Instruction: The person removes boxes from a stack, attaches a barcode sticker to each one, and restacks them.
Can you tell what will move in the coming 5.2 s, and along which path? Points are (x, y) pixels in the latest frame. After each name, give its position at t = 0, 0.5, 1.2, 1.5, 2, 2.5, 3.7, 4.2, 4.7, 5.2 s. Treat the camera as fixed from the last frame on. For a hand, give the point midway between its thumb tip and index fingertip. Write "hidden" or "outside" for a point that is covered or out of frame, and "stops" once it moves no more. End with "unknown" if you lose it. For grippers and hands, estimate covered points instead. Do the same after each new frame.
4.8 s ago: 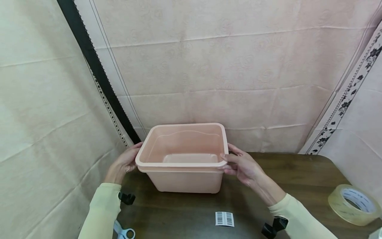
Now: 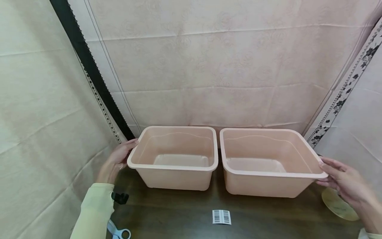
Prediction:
barcode sticker: (217, 216) (217, 216) (217, 216) (217, 216) (218, 215) (219, 218) (218, 198) (219, 201) (218, 204) (217, 206)
barcode sticker: (226, 217) (226, 217) (226, 217) (226, 217) (227, 216) (228, 220) (227, 202) (225, 203) (224, 206) (227, 205)
white sticker backing paper: (221, 217) (221, 217) (221, 217) (221, 217) (222, 216) (224, 219) (222, 200) (222, 203) (221, 207) (224, 205)
left hand: (139, 140) (141, 140) (148, 141) (216, 208) (214, 215) (216, 218) (215, 197) (218, 201) (218, 210) (217, 207)

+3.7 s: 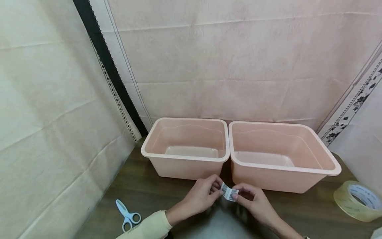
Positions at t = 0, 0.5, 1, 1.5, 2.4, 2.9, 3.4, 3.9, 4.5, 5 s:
barcode sticker: (225, 191) (226, 193) (225, 196) (224, 198) (214, 186) (216, 186) (216, 185) (213, 183) (202, 180) (189, 168)
barcode sticker: (234, 195) (231, 195) (230, 198) (234, 197) (240, 206) (242, 217) stops
white sticker backing paper: (229, 193) (228, 195) (228, 199) (231, 197) (236, 205) (236, 216) stops
left hand: (222, 189) (225, 193) (225, 201) (223, 199) (211, 190) (212, 188) (213, 186) (208, 183) (196, 178) (183, 169)
right hand: (230, 195) (228, 194) (227, 197) (230, 197) (237, 205) (230, 201) (218, 187) (215, 185) (206, 183) (197, 179)

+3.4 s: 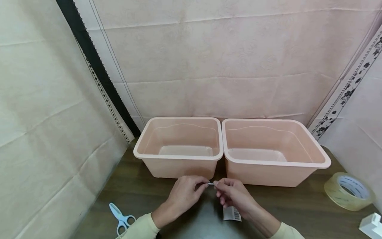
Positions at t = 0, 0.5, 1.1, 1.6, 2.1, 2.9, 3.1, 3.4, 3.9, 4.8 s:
barcode sticker: (211, 184) (207, 182) (197, 179) (183, 168) (179, 166) stops
left hand: (208, 185) (203, 182) (191, 178) (177, 169) (174, 169) (175, 166) (178, 170) (200, 188) (226, 206) (231, 210)
right hand: (213, 186) (210, 184) (201, 182) (192, 178) (182, 172) (185, 169) (188, 173) (205, 185) (230, 207) (233, 207)

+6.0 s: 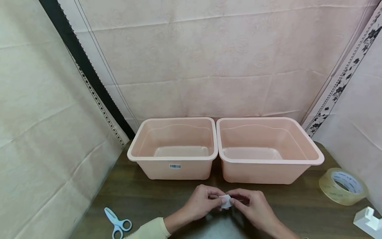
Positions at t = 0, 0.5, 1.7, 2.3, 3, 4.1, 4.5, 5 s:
barcode sticker: (229, 200) (228, 200) (228, 198) (231, 197) (234, 199) (252, 185) (263, 179) (268, 172)
white sticker backing paper: (226, 202) (225, 201) (224, 200) (225, 201) (219, 216) stops
left hand: (227, 200) (226, 199) (225, 198) (223, 201) (223, 205) (247, 186) (257, 179) (261, 174)
right hand: (225, 197) (225, 197) (225, 196) (231, 194) (235, 197) (255, 183) (268, 177) (269, 172)

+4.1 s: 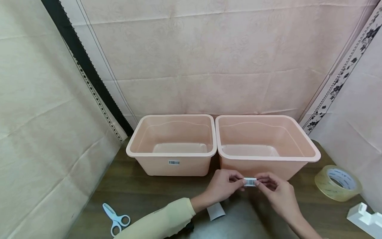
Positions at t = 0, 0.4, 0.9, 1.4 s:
barcode sticker: (250, 182) (261, 175) (266, 169) (263, 167)
left hand: (245, 183) (255, 176) (259, 171) (259, 170)
right hand: (253, 180) (265, 173) (267, 169) (271, 169)

